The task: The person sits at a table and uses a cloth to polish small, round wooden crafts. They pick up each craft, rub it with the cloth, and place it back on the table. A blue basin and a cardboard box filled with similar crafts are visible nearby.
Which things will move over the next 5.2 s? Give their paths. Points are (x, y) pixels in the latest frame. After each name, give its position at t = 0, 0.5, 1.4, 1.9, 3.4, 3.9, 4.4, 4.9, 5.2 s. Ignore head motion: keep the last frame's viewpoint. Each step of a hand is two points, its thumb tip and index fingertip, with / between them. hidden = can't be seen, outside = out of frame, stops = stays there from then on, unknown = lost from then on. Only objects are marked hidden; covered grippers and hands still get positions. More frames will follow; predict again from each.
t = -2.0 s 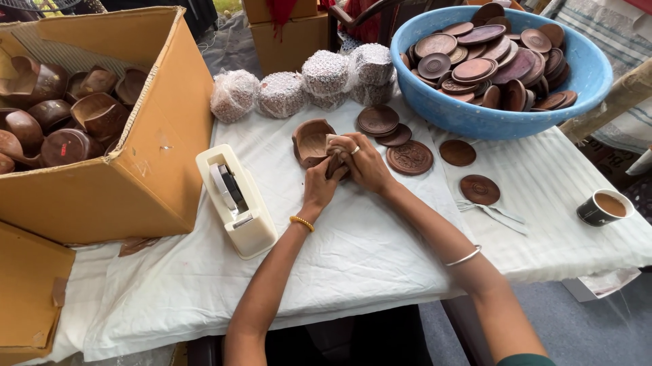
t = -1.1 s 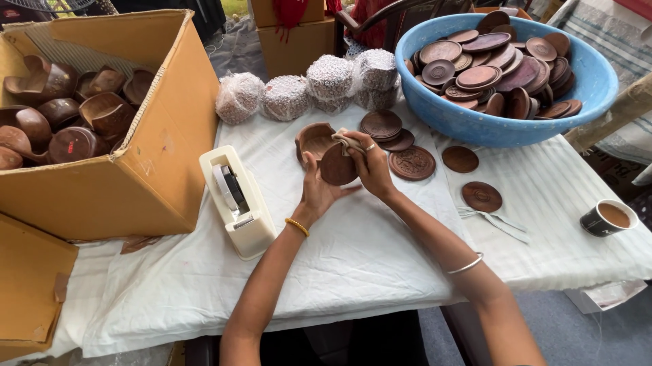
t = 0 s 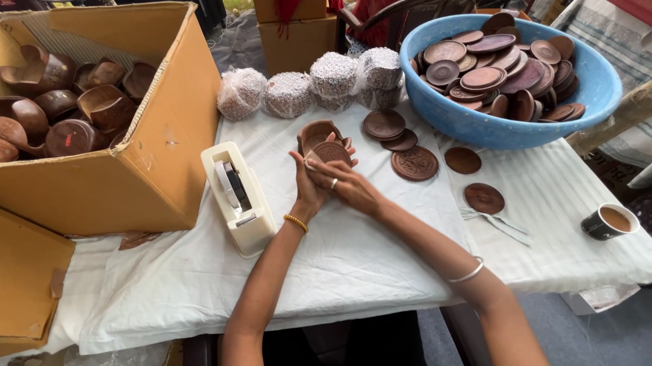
round carved wooden coaster: (330, 160) (331, 161) (333, 163) (332, 164) (323, 159) (335, 168) (327, 155) (343, 161) (341, 159)
small beige polishing cloth: (314, 164) (325, 167) (325, 164) (324, 161) (319, 175) (348, 145) (346, 149) (349, 140) (348, 139)
left hand: (286, 152)/(332, 133) (289, 152)/(336, 134) (293, 154)/(338, 139) (294, 153)/(338, 138) (279, 155)/(322, 134) (302, 158)/(341, 143) (346, 171)/(315, 127) (358, 183)/(341, 136) (317, 149)/(336, 132)
right hand: (327, 184)/(310, 174) (331, 178)/(319, 168) (331, 179)/(319, 166) (333, 180)/(319, 169) (326, 191)/(317, 180) (347, 156)/(344, 145) (348, 159)/(345, 145) (350, 159)/(346, 143) (355, 155)/(348, 138)

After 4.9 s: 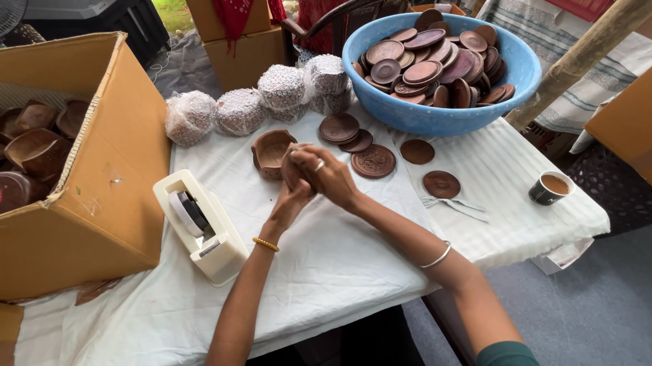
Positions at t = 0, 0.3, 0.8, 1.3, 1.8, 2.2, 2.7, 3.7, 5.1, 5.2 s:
small beige polishing cloth: (297, 150) (296, 150) (279, 178) (295, 165) (295, 160) (285, 174) (287, 166) (290, 149) (305, 144) (291, 150)
left hand: (310, 191)/(290, 147) (266, 164)/(285, 144) (253, 166)/(289, 151) (256, 171)/(278, 155) (260, 169)/(282, 158) (261, 170)/(290, 157) (263, 171)/(286, 161) (260, 161)/(289, 149) (305, 175)/(300, 155) (303, 174)/(302, 162)
right hand: (301, 168)/(295, 153) (306, 164)/(295, 148) (285, 193)/(274, 185) (296, 181)/(289, 164) (296, 171)/(289, 161) (290, 189)/(281, 180) (293, 186)/(281, 174) (299, 165)/(286, 157) (304, 162)/(297, 145) (299, 172)/(285, 159)

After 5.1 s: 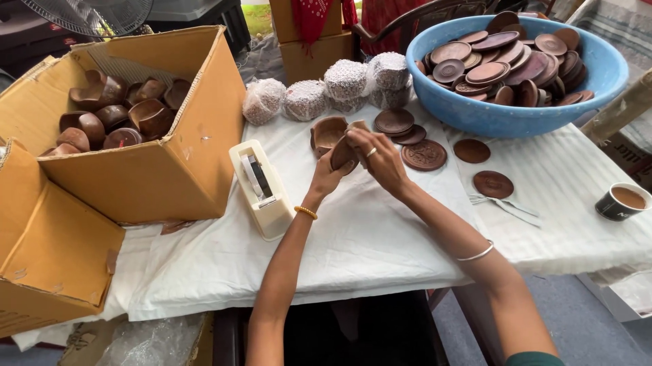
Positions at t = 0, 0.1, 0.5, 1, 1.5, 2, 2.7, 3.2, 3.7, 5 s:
small beige polishing cloth: (358, 132) (344, 136) (360, 133) (350, 149) (359, 153) (350, 146) (364, 155) (364, 140) (367, 153) (371, 163)
left hand: (353, 163)/(351, 144) (352, 163)/(353, 151) (351, 163)/(349, 142) (348, 162)/(348, 151) (347, 163)/(346, 145) (346, 159)/(343, 152) (345, 159)/(342, 149) (349, 162)/(343, 153) (347, 162)/(342, 153) (344, 161)/(336, 154)
right hand: (354, 149)/(350, 132) (349, 157)/(337, 143) (358, 147)/(351, 131) (350, 151)/(340, 140) (356, 148)/(352, 134) (352, 158)/(340, 145) (363, 145)/(359, 134) (365, 144)/(362, 134) (362, 144)/(357, 135) (367, 150)/(366, 141)

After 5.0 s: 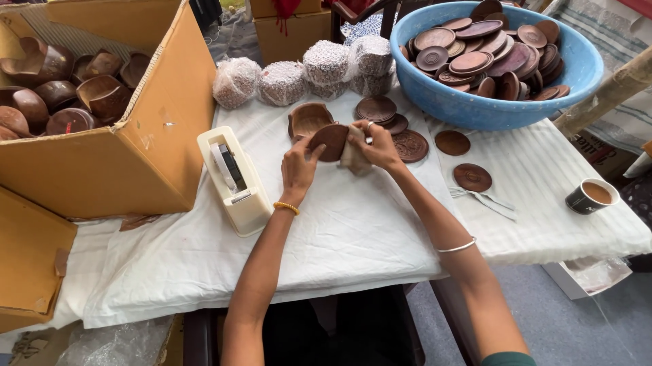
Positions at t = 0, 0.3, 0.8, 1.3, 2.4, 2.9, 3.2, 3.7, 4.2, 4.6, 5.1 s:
round carved wooden coaster: (329, 142) (326, 138) (318, 154) (311, 147) (324, 140) (327, 143) (325, 147) (321, 141) (321, 142) (332, 151) (345, 146)
small beige polishing cloth: (354, 150) (341, 131) (325, 169) (307, 155) (326, 137) (337, 125) (327, 133) (328, 137) (332, 130) (340, 119) (325, 129)
left hand: (326, 148)/(317, 140) (308, 130)/(315, 122) (284, 136)/(336, 122) (277, 139)/(311, 119) (305, 135)/(335, 124) (305, 136)/(335, 127) (301, 136)/(337, 125) (292, 137)/(324, 123) (299, 135)/(325, 125) (307, 136)/(332, 128) (307, 137)/(329, 129)
right hand: (351, 136)/(349, 127) (342, 131)/(342, 119) (318, 160)/(310, 141) (315, 165)/(311, 139) (327, 161)/(323, 131) (336, 141)/(332, 116) (320, 161)/(310, 138) (323, 161)/(318, 134) (330, 149)/(332, 121) (331, 143)/(328, 116) (321, 162)/(316, 145)

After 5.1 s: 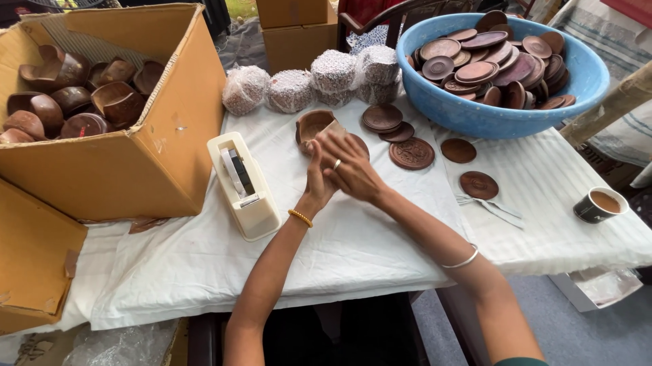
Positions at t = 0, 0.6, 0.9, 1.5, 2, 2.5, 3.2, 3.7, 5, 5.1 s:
round carved wooden coaster: (347, 154) (344, 153) (332, 157) (337, 159) (345, 154) (325, 147) (326, 145) (329, 149) (346, 162) (345, 160)
small beige polishing cloth: (329, 137) (321, 141) (329, 136) (336, 133) (325, 137) (324, 147) (319, 153) (324, 150) (342, 139) (346, 137)
left hand: (311, 144)/(333, 137) (307, 143)/(323, 137) (306, 142)/(341, 136) (311, 145)/(341, 137) (311, 146)/(330, 138) (302, 145)/(326, 135) (295, 145)/(317, 136) (300, 145)/(331, 133) (361, 179)/(356, 153) (356, 177)/(350, 145)
right hand: (325, 168)/(320, 152) (320, 174)/(310, 152) (330, 153)/(324, 128) (334, 150)/(329, 127) (322, 166)/(313, 147) (325, 164)/(319, 139) (318, 171)/(310, 147) (326, 160)/(324, 135) (347, 136)/(340, 130) (352, 135)/(344, 132)

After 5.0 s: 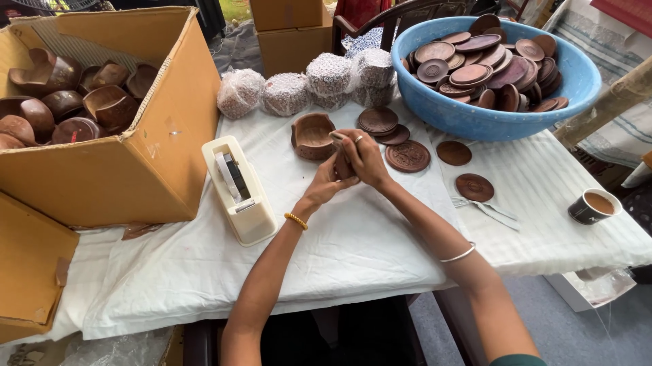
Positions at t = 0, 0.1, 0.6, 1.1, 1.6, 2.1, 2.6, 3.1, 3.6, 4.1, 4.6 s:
small beige polishing cloth: (339, 139) (344, 137) (326, 158) (349, 145) (329, 153) (353, 143) (331, 149) (353, 141) (332, 147) (380, 140) (349, 143)
left hand: (359, 179)/(354, 153) (353, 177)/(348, 145) (335, 177)/(337, 175) (346, 174)/(335, 153) (336, 170)/(334, 164) (343, 172)/(334, 161) (336, 166)/(333, 157) (336, 165)/(330, 152) (336, 163)/(335, 157) (336, 160)/(331, 146) (335, 163)/(331, 155)
right hand: (345, 136)/(338, 130) (349, 135)/(342, 132) (327, 162)/(319, 154) (351, 132)/(349, 140) (329, 158)/(324, 148) (357, 130)/(350, 137) (333, 153)/(327, 143) (355, 133)/(349, 136) (334, 150)/(328, 140) (345, 150)/(336, 140) (351, 139)/(347, 134)

